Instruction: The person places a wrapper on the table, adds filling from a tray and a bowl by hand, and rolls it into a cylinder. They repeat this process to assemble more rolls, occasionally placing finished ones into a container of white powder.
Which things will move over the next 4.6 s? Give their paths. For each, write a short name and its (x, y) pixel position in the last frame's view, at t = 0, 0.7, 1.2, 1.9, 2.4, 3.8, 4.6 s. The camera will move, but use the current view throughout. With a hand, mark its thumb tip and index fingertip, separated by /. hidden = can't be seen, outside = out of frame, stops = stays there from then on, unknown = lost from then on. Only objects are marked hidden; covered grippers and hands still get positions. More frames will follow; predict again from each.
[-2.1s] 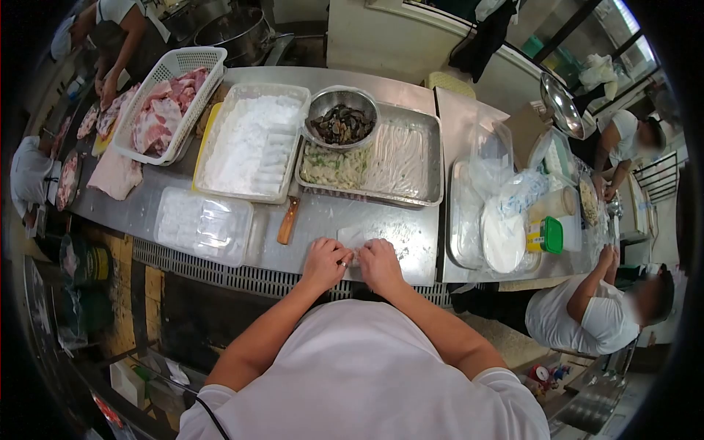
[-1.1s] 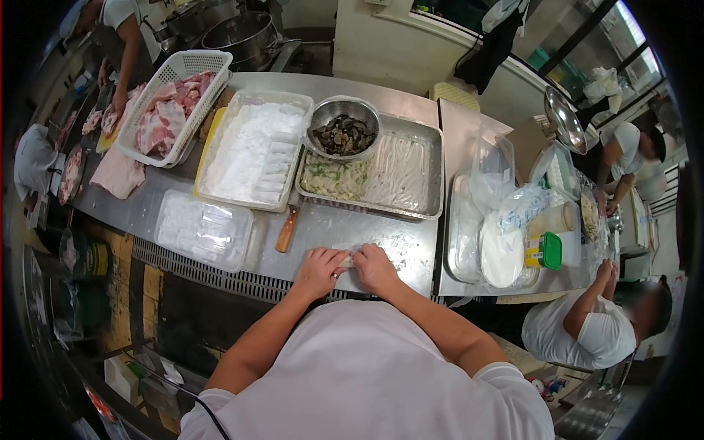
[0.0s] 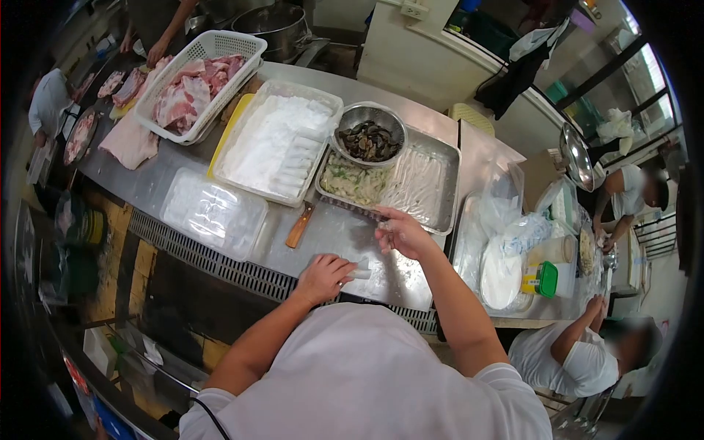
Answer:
white spring roll: (354, 273) (355, 273) (357, 273) (354, 261) (350, 254) (309, 122) (311, 131)
left hand: (350, 279)/(356, 265) (350, 280)/(356, 267) (351, 279)/(356, 266) (351, 267)/(355, 256) (342, 257)/(339, 240) (338, 258)/(332, 241) (353, 262)/(352, 243)
right hand: (383, 227)/(373, 210) (387, 266)/(367, 252) (395, 269)/(393, 248) (362, 265)/(361, 256) (359, 264)/(360, 243) (309, 119)/(306, 116) (398, 281)/(396, 274)

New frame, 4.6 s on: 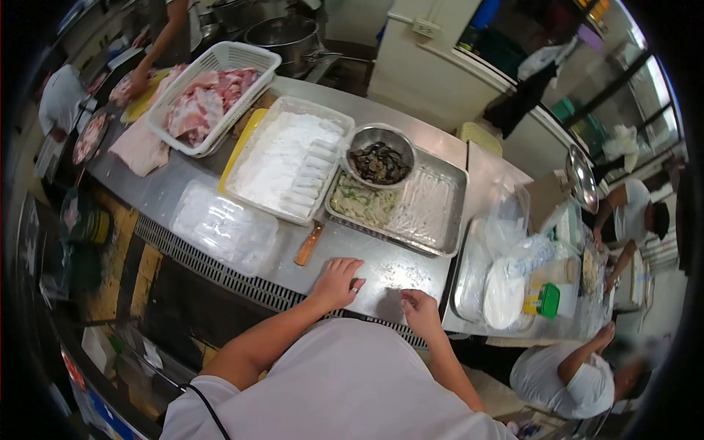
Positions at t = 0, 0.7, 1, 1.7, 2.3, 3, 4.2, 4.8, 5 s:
thin round white wrapper: hidden hidden hidden (505, 292) (438, 300) (369, 270) stops
left hand: (360, 281)/(360, 263) (371, 289)/(374, 271) (371, 289)/(373, 272) (371, 288)/(374, 271) (377, 298)/(387, 274) (339, 294)/(350, 289) (357, 287)/(355, 267) stops
right hand: (403, 301)/(402, 294) (485, 309)/(493, 302) (491, 306)/(494, 304) (488, 304)/(489, 306) (423, 307)/(423, 303) (387, 306)/(386, 298) (427, 235)/(434, 216) (409, 182)/(403, 173) (399, 209)/(394, 204)

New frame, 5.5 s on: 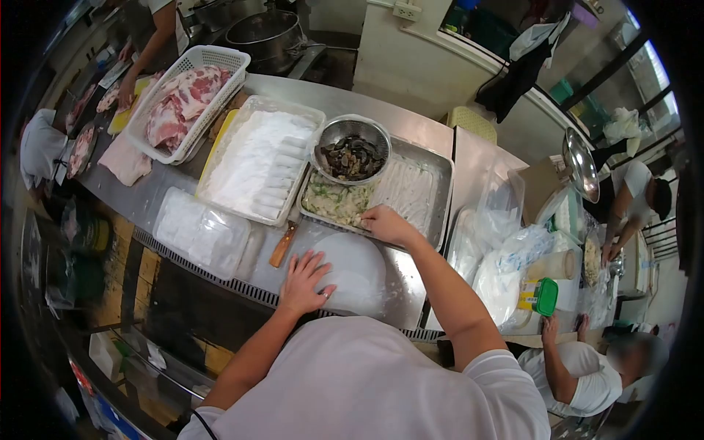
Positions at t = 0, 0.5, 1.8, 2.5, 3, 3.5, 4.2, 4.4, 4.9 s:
portion of pale green-flecked filling: hidden (375, 202) (375, 218) (338, 282) stops
left hand: (333, 287)/(328, 267) (332, 288)/(327, 268) (328, 287)/(322, 276) (320, 286)/(317, 280) (320, 286)/(317, 281) (319, 286)/(317, 281) (320, 286)/(317, 280) (320, 287)/(319, 279) (321, 284)/(320, 270)
right hand: (361, 224)/(362, 225) (370, 207)/(374, 201) (376, 209)/(369, 211) (343, 288)/(342, 283) (346, 288)/(346, 281) (354, 232)/(354, 224) (360, 285)/(358, 282) (364, 282)/(362, 278) (372, 169)/(373, 162)

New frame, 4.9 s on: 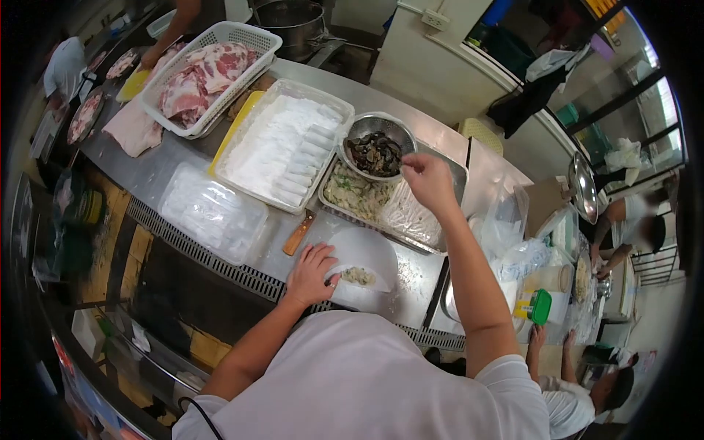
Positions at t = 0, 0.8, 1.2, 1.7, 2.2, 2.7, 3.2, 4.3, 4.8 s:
dark slice of filling: hidden hidden hidden hidden hidden (381, 149) (385, 145) (356, 276) (355, 275)
right hand: (404, 168)/(404, 161) (371, 150)/(367, 145) (362, 159)/(358, 154) (386, 133)/(381, 129) (391, 152)/(388, 151) (388, 154)/(388, 154) (382, 152)/(382, 146) (359, 282)/(358, 274) (358, 281)/(356, 275)

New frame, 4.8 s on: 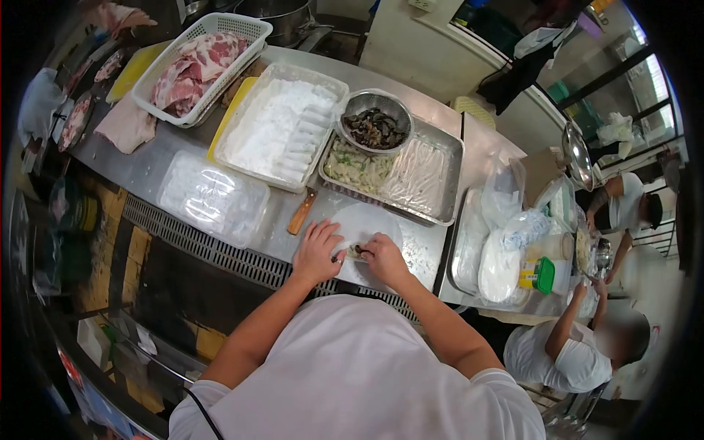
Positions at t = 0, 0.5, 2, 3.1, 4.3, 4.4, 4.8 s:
thin round white wrapper: (364, 235) (365, 238) (370, 243) (360, 262) (365, 249) stops
left hand: (341, 252)/(341, 239) (342, 251)/(340, 237) (360, 271)/(364, 261) (355, 280)/(361, 265) (360, 258)/(370, 245) stops
right hand: (364, 255)/(362, 249) (378, 253)/(374, 247) (375, 264)/(380, 258) (363, 284)/(366, 269) (370, 259)/(371, 248) (369, 259)/(372, 246) (400, 222)/(402, 207)

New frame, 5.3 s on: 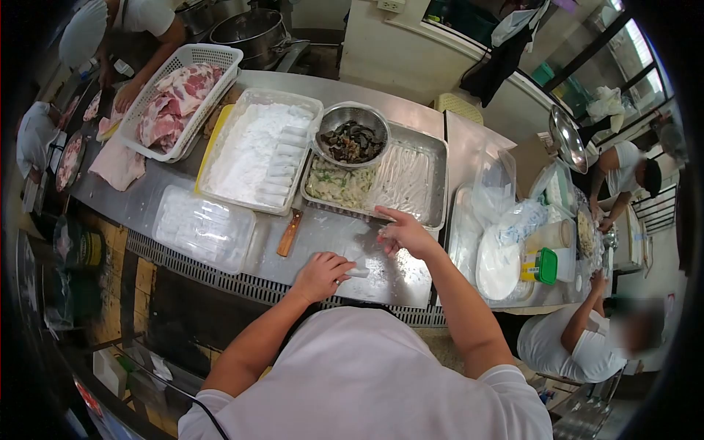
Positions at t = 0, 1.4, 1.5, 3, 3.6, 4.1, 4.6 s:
thin round white wrapper: (353, 272) (352, 266) (352, 264) (297, 117) (298, 126) stops
left hand: (347, 277)/(354, 265) (348, 271)/(354, 258) (350, 268)/(355, 255) (332, 259)/(326, 243) (333, 260)/(328, 244) (361, 274)/(364, 259) (363, 278)/(368, 264)
right hand: (381, 233)/(377, 208) (359, 277)/(357, 263) (360, 271)/(359, 259) (292, 105)/(287, 101) (329, 129)/(332, 125) (419, 273)/(420, 267) (478, 279)/(484, 273)

